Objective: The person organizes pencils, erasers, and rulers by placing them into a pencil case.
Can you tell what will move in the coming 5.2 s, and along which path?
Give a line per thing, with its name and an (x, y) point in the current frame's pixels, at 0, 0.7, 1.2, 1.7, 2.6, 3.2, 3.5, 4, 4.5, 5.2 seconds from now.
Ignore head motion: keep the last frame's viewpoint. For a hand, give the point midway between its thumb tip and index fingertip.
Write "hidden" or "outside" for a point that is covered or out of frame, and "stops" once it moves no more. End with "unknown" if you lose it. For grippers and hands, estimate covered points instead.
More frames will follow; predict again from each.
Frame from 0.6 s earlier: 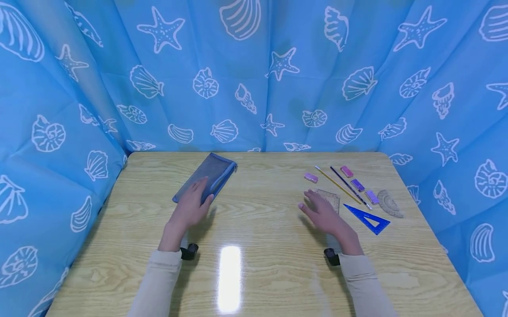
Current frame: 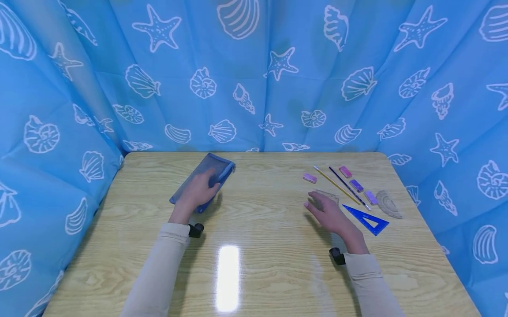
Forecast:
light pink eraser: (310, 178) (310, 178) (310, 178) (309, 178) (308, 180) (307, 179) (306, 178) (304, 177) (298, 176) (284, 175)
left hand: (223, 176) (225, 186) (223, 187) (217, 181) (205, 169) (203, 169) (203, 169) (203, 169) (204, 170) (208, 169)
right hand: (309, 196) (312, 184) (312, 175) (310, 178) (309, 180) (309, 178) (308, 177) (305, 177) (297, 178) (283, 176)

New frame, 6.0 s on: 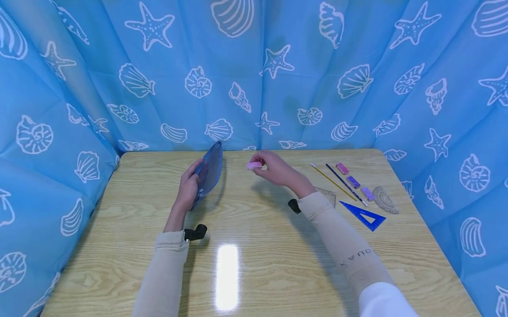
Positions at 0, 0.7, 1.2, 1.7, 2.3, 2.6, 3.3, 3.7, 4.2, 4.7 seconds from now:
blue mesh pencil case: (210, 173) (211, 173) (214, 176) (216, 178) (219, 178) (221, 178) (222, 178) (222, 179) (221, 180) (218, 180)
light pink eraser: (254, 165) (233, 159) (227, 160) (225, 163) (228, 163) hidden hidden hidden hidden hidden
left hand: (206, 167) (209, 166) (212, 167) (215, 167) (217, 168) (217, 168) (216, 171) (217, 172) (215, 173) (214, 175)
right hand: (256, 168) (237, 161) (230, 161) (228, 163) (231, 162) (238, 161) (265, 178) (286, 189) (311, 190) (327, 194)

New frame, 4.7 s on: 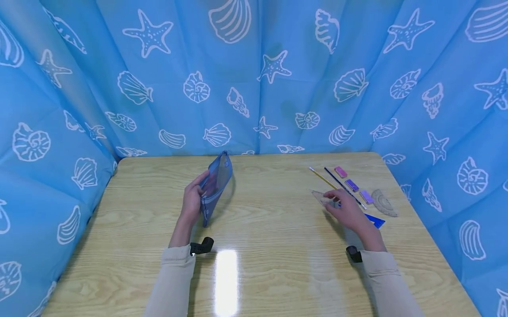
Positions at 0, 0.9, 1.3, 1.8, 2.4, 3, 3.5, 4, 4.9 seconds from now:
clear triangle ruler: (324, 199) (325, 200) (325, 201) (323, 202) (324, 204) (323, 207) (319, 207) (309, 207) (282, 204)
right hand: (326, 198) (327, 199) (326, 202) (325, 201) (324, 202) (324, 200) (320, 199) (312, 197) (288, 196)

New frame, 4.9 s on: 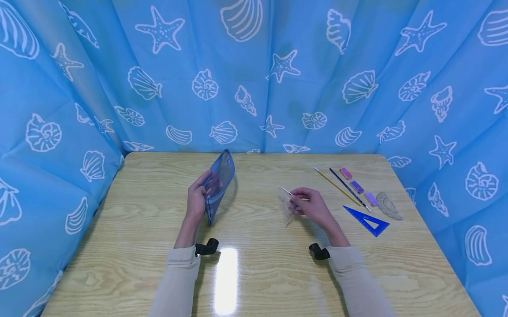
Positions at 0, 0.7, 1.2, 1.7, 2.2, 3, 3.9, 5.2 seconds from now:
clear triangle ruler: (288, 203) (275, 202) (268, 199) (260, 187) (248, 170) (232, 167) (225, 173) hidden
right hand: (293, 195) (282, 194) (276, 190) (266, 179) (257, 162) (241, 156) (239, 161) (239, 171)

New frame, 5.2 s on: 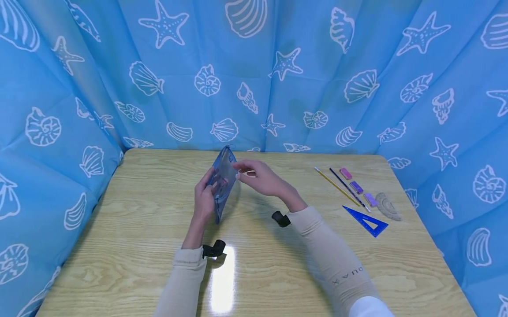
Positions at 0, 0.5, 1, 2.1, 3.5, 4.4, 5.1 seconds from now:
blue triangle ruler: (369, 222) (369, 222) (369, 222) (366, 219) (373, 238) (378, 247) (384, 255)
right hand: (240, 169) (267, 188) (301, 201) (363, 220) (368, 235) (373, 243) (377, 249)

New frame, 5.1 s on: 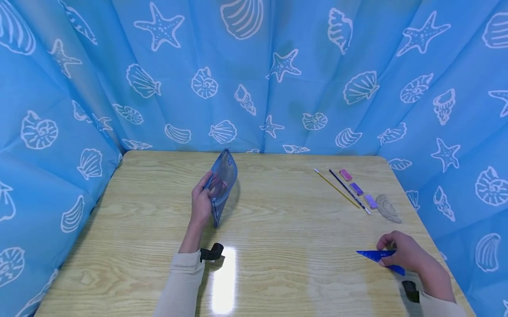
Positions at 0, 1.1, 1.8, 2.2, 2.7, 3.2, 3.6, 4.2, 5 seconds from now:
blue triangle ruler: (384, 258) (385, 260) (384, 262) (384, 262) (386, 263) (376, 248) (361, 236) (338, 226) (314, 214)
right hand: (377, 251) (383, 259) (383, 261) (381, 260) (383, 253) (376, 238) (362, 227) (341, 216) (317, 205)

